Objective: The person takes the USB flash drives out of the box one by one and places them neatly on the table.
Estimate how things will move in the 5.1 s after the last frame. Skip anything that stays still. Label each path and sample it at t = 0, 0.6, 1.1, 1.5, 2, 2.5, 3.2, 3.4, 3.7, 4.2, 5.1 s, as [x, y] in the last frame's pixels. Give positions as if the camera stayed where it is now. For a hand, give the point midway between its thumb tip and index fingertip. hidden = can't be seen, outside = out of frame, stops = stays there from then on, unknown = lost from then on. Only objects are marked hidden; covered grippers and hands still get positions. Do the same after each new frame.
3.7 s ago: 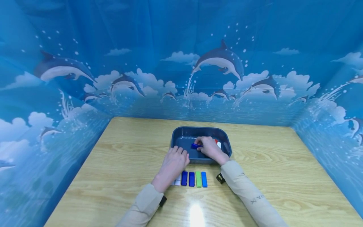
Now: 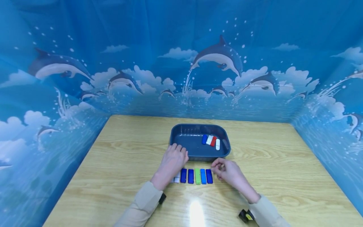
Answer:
rounded blue USB flash drive: [205, 139] [205, 139] [205, 139] [204, 140] [204, 138] [199, 141] [200, 140] [201, 137] [204, 135] [210, 138] [219, 162]
right hand: [211, 169] [212, 153] [207, 137] [204, 138] [202, 138] [200, 142] [200, 140] [201, 138] [203, 136] [210, 138] [219, 161]

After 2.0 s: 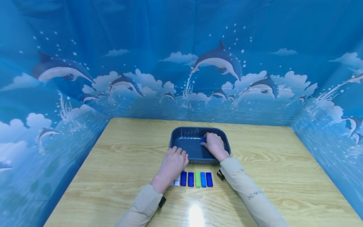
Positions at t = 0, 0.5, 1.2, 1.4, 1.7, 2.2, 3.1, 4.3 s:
rounded blue USB flash drive: [204, 141] [199, 144] [200, 142] [201, 140] [204, 137] [210, 141] [219, 164] [217, 179]
right hand: [202, 141] [200, 145] [200, 143] [201, 141] [204, 138] [210, 141] [219, 164] [215, 177]

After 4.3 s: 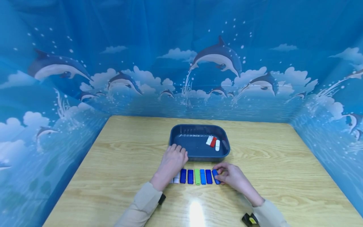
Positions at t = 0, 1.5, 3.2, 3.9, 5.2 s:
rectangular white USB flash drive: [209, 141] [209, 141] [205, 143] [204, 136] [221, 151]
right hand: [215, 175] [214, 142] [205, 143] [205, 137] [221, 151]

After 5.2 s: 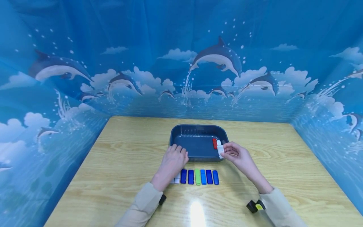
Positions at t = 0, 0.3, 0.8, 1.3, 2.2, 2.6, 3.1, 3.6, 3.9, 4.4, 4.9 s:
rectangular white USB flash drive: [221, 151] [223, 161] [223, 170] [223, 177] stops
right hand: [221, 151] [224, 160] [223, 168] [222, 175] [223, 165] [220, 150] [214, 142] [216, 143] [213, 143] [212, 141] [209, 144]

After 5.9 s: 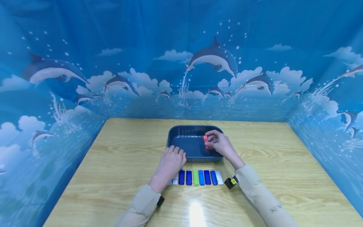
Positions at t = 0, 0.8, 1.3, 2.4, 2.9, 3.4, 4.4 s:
red USB flash drive: [206, 142] [219, 154] [228, 174] [226, 177] stops
right hand: [205, 139] [219, 151] [226, 171] [224, 176] [225, 173] [229, 154] [214, 143]

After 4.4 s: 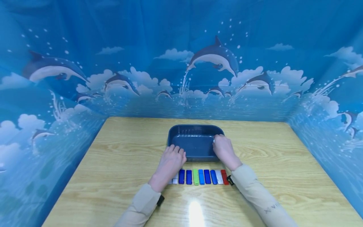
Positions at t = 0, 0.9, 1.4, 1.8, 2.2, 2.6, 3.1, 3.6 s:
rounded white USB flash drive: hidden [210, 143] [209, 143] [208, 142] [210, 141] [220, 143] [231, 159] [230, 174]
right hand: [215, 143] [212, 145] [211, 142] [207, 138] [208, 137] [218, 139] [229, 156] [229, 171]

